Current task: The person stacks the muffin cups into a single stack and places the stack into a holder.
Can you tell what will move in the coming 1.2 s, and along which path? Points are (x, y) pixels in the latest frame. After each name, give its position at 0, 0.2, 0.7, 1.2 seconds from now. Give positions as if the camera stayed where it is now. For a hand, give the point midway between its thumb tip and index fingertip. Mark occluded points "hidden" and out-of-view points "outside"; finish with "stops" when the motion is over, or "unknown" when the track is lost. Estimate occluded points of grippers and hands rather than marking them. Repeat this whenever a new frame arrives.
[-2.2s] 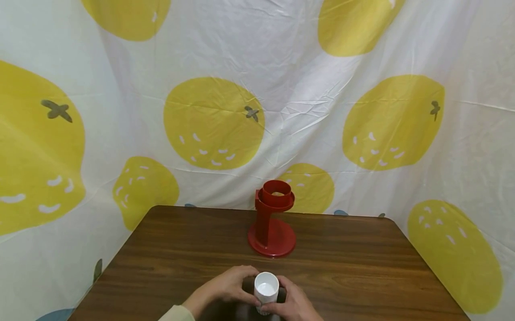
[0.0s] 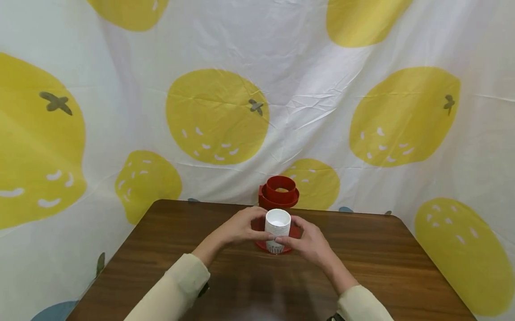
stack of white muffin cups: (277, 231) (278, 219) (280, 184) (283, 166)
left hand: (275, 225) (276, 213) (279, 181) (282, 163)
right hand: (281, 224) (281, 212) (283, 182) (286, 163)

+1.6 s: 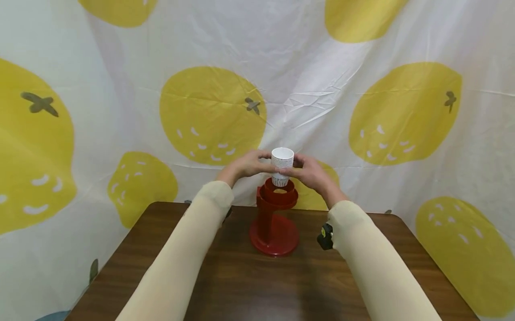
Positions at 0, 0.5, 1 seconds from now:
stack of white muffin cups: (282, 167) (280, 175) (280, 179)
left hand: (281, 164) (279, 173) (278, 179)
right hand: (283, 164) (282, 172) (281, 178)

